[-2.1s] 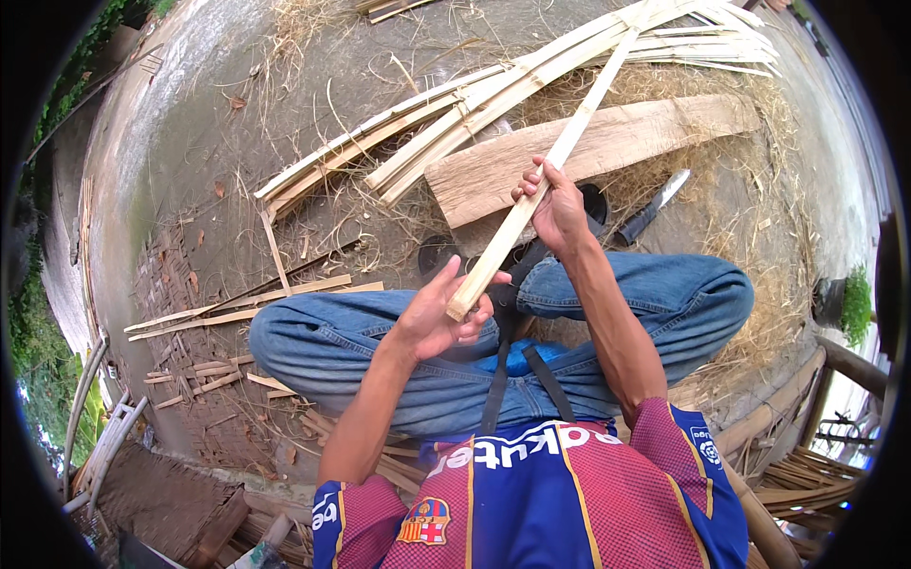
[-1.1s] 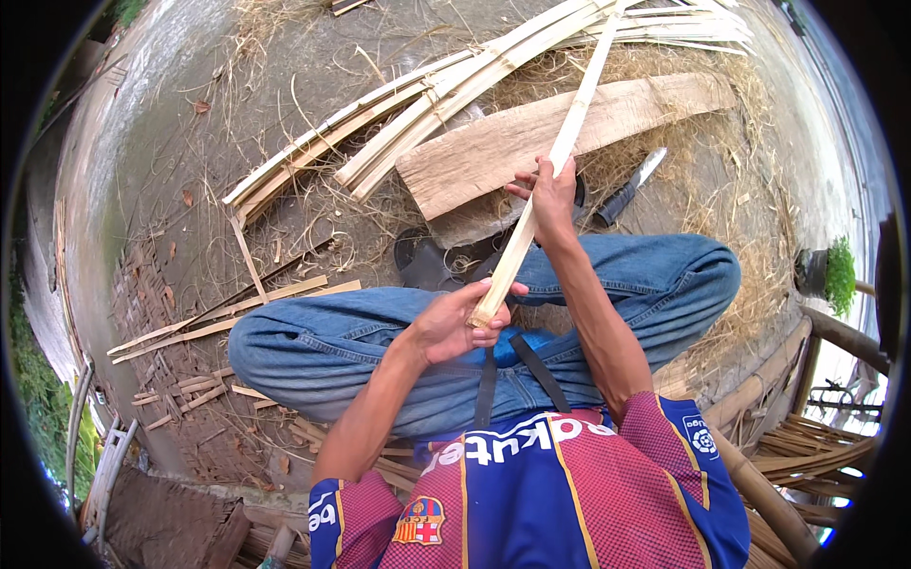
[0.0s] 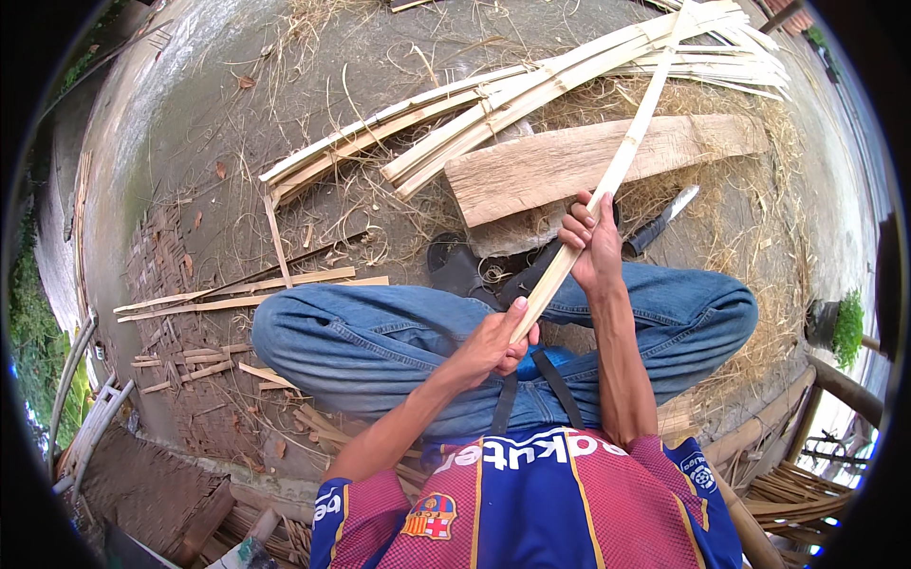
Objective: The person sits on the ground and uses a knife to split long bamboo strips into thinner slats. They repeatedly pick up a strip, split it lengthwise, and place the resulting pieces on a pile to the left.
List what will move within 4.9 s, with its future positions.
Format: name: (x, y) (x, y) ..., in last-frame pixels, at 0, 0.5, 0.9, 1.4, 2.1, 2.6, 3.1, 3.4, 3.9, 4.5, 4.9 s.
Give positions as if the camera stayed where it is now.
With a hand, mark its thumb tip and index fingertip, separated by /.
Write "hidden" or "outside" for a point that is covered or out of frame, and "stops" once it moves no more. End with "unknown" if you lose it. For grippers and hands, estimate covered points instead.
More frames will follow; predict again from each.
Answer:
bundle of long pale bamboo strips: (621, 162) (622, 154) (625, 140) (629, 123) (632, 121) (643, 126) (620, 145) (597, 149) (590, 159) (593, 158) (588, 152)
thin bamboo tying fiber: hidden hidden hidden hidden (344, 216) (420, 184) (591, 198) (572, 246) (525, 269) (531, 256) hidden
left hand: (521, 299)/(533, 342) (538, 293)/(534, 321) (555, 285)/(549, 304) (563, 316)/(563, 301) (568, 315)/(570, 297) (570, 302)/(563, 308) (539, 266)/(538, 279) (509, 255)/(513, 269) (511, 258)/(511, 265) (517, 270)/(520, 264) (514, 270)/(514, 264)
right hand: (609, 195)/(585, 199) (599, 212)/(580, 219) (622, 221)/(629, 215) (334, 207)/(333, 200) (343, 201)/(342, 197) (434, 196)/(418, 194) (599, 208)/(591, 203) (578, 240)/(571, 237) (539, 261)/(524, 265) (548, 277)/(540, 264) (522, 260)/(518, 254)

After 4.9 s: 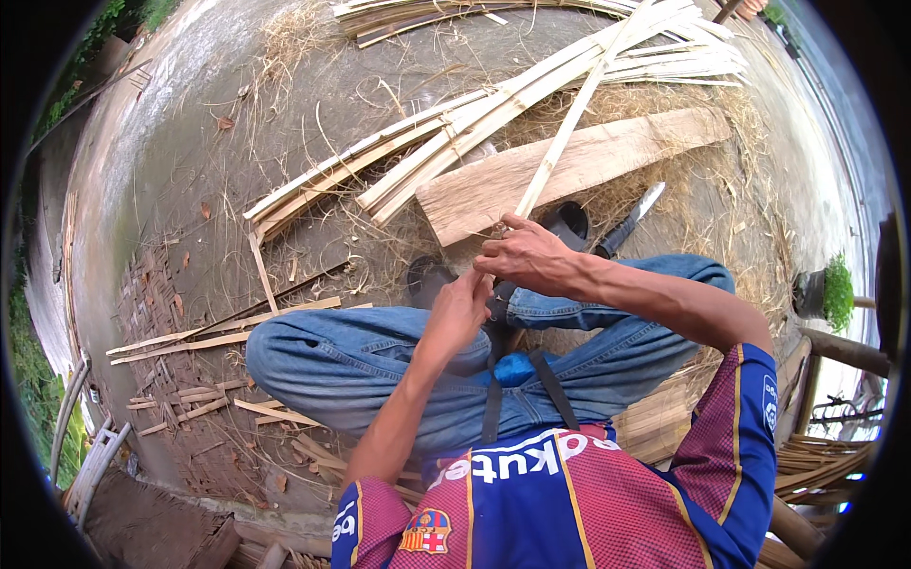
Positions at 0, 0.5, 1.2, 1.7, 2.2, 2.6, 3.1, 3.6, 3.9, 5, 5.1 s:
thin bamboo tying fiber: hidden hidden hidden hidden (469, 273) (470, 279) (472, 286) (476, 286) (478, 286) (487, 300) (485, 301)
left hand: (489, 282)/(489, 278) (492, 287)/(490, 268) (479, 287)/(478, 287) (477, 283)/(469, 296) (477, 282)/(469, 291) (475, 285)/(474, 289) (482, 306)/(468, 282) (485, 302)/(461, 278) (485, 293)/(466, 268) (481, 276)/(480, 280) (482, 277)/(480, 276)
right hand: (496, 272)/(491, 267) (512, 243)/(510, 243) (472, 280)/(475, 273) (504, 275)/(500, 264) (482, 263)/(480, 256) (472, 284)/(478, 285) (502, 313)/(499, 303) (472, 272)/(472, 261) (492, 282)/(499, 278) (554, 168)/(566, 171) (557, 164)/(566, 164)

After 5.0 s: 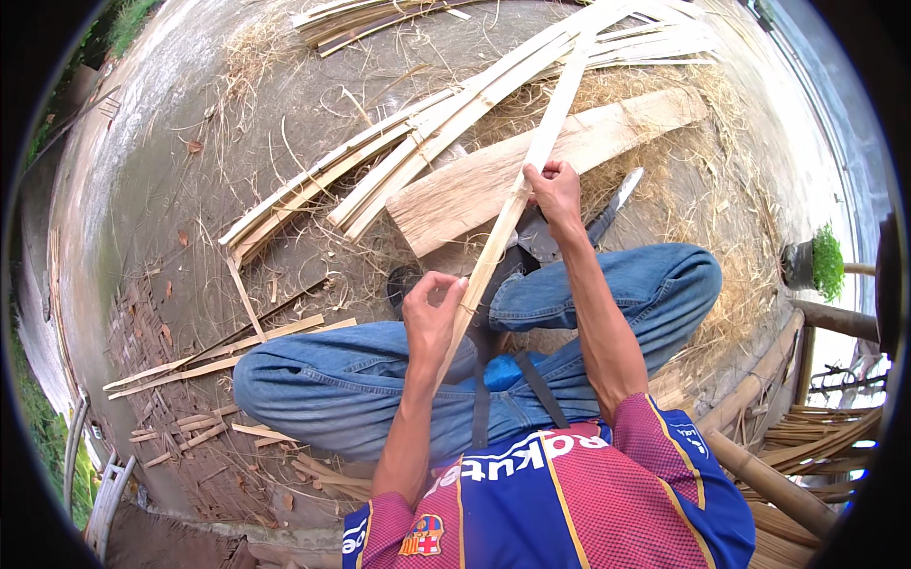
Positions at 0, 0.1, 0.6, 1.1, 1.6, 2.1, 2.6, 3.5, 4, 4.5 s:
bundle of long pale bamboo strips: (534, 164) (535, 160) (543, 155) (542, 153) (536, 160) (536, 165) (537, 167) (545, 173) (554, 155) (531, 111)
thin bamboo tying fiber: (467, 307) (465, 308) (470, 310) (468, 311) (469, 312) hidden hidden (476, 315) (466, 313) (430, 232)
left hand: (458, 283)/(458, 287) (460, 284)/(458, 283) (464, 290)/(457, 282) (463, 292)/(450, 279) (492, 299)/(466, 274) (488, 294)/(464, 270) (487, 296)/(461, 271) (477, 290)/(477, 315) (468, 361)/(444, 352) (421, 279)/(402, 282)
right hand: (525, 165)/(538, 166) (528, 160)/(537, 159) (540, 154)/(544, 147) (538, 151)/(543, 140) (543, 142)/(539, 130) (539, 198)/(544, 195) (497, 290)/(501, 277) (490, 322)/(493, 317) (529, 203)/(508, 205) (495, 128)/(486, 129)

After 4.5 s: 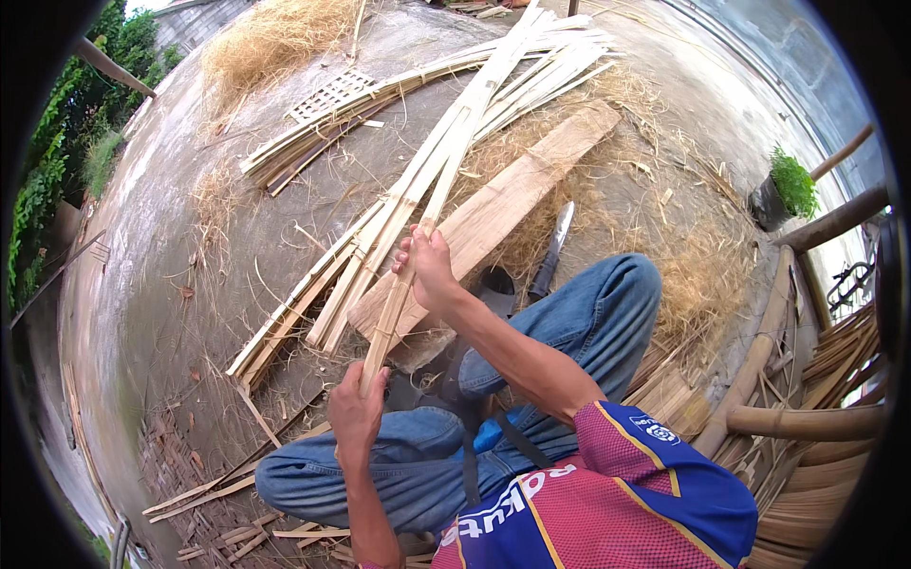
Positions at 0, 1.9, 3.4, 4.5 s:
bunch of thin tan bamboo slats: (223, 484) (223, 484) (214, 440) (202, 460)
short flat bamboo stick: (259, 417) (273, 500) (266, 513) (266, 513)
left hand: (385, 371)/(372, 377) (311, 499)/(311, 507) (267, 420)/(272, 420) (319, 405)/(339, 386)
right hand: (416, 227)/(411, 230) (440, 364)/(445, 368) (402, 342)/(409, 349) (340, 363)/(345, 341)

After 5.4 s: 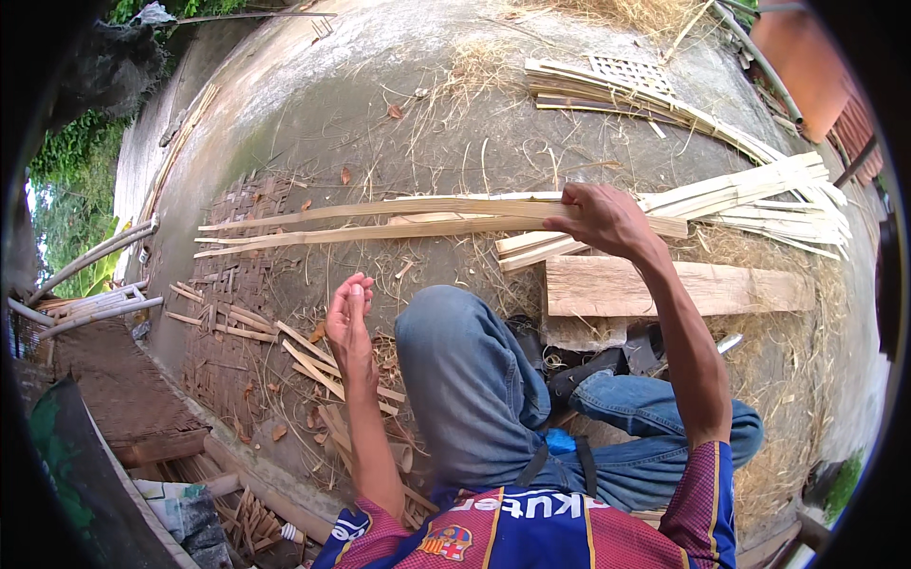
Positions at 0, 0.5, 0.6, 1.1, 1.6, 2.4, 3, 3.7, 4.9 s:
bunch of thin tan bamboo slats: (434, 218) (495, 235) (497, 243) (492, 270) (489, 278) (455, 281) (451, 290) (460, 285) (459, 275)
left hand: (366, 289)/(369, 278) (497, 241)/(490, 242) (513, 254)/(509, 256) (503, 275)/(498, 281) (430, 245)/(454, 245) (458, 286)/(458, 286) (455, 286)/(464, 285) (478, 279)/(479, 274) (458, 278)/(458, 282)
right hand: (548, 229)/(572, 216) (612, 250)/(631, 246) (612, 258)/(630, 254) (594, 289)/(620, 284) (587, 302)/(604, 291) (594, 301)/(605, 300) (571, 334)/(581, 343) (579, 332)/(599, 316) (588, 308)/(600, 323)

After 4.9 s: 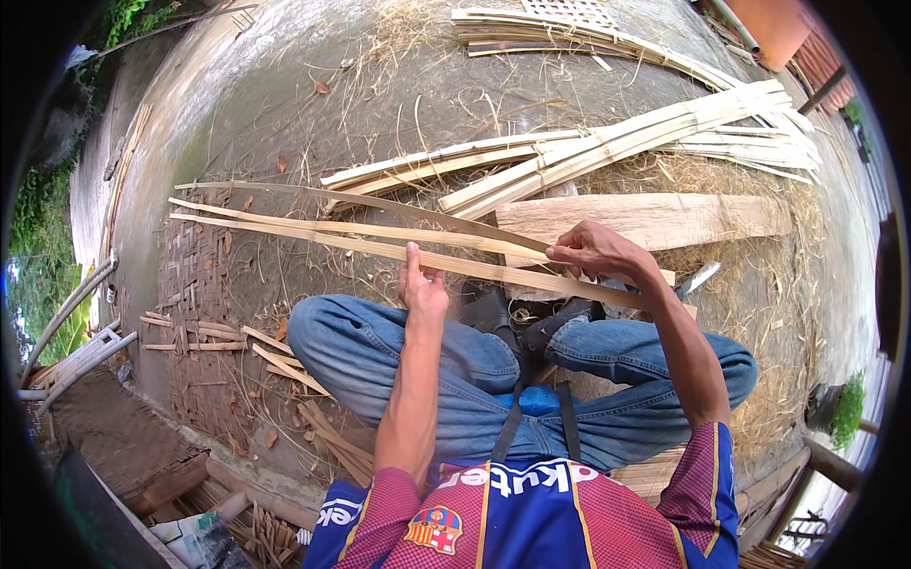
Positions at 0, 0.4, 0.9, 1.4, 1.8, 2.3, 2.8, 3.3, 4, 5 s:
bunch of thin tan bamboo slats: (406, 242) (411, 238) (410, 247) (414, 249) (407, 257) (410, 255) (408, 251) (407, 251) (394, 248) (429, 251)
left hand: (408, 244)/(410, 249) (389, 237)/(395, 234) (375, 240)/(388, 227) (371, 241)/(386, 233) (372, 258)/(384, 252) (381, 255)/(379, 257) (421, 263)/(460, 250) (447, 255)/(464, 248) (435, 260)/(466, 254) (330, 251)/(369, 242)
right hand: (551, 255)/(567, 269) (554, 269)/(561, 274) (553, 273)/(566, 288) (546, 286)/(546, 290) (542, 297)/(541, 306) (547, 297)/(544, 307) (557, 275)/(545, 258) (544, 296)/(537, 276) (537, 300)/(532, 273) (662, 295)/(661, 279)

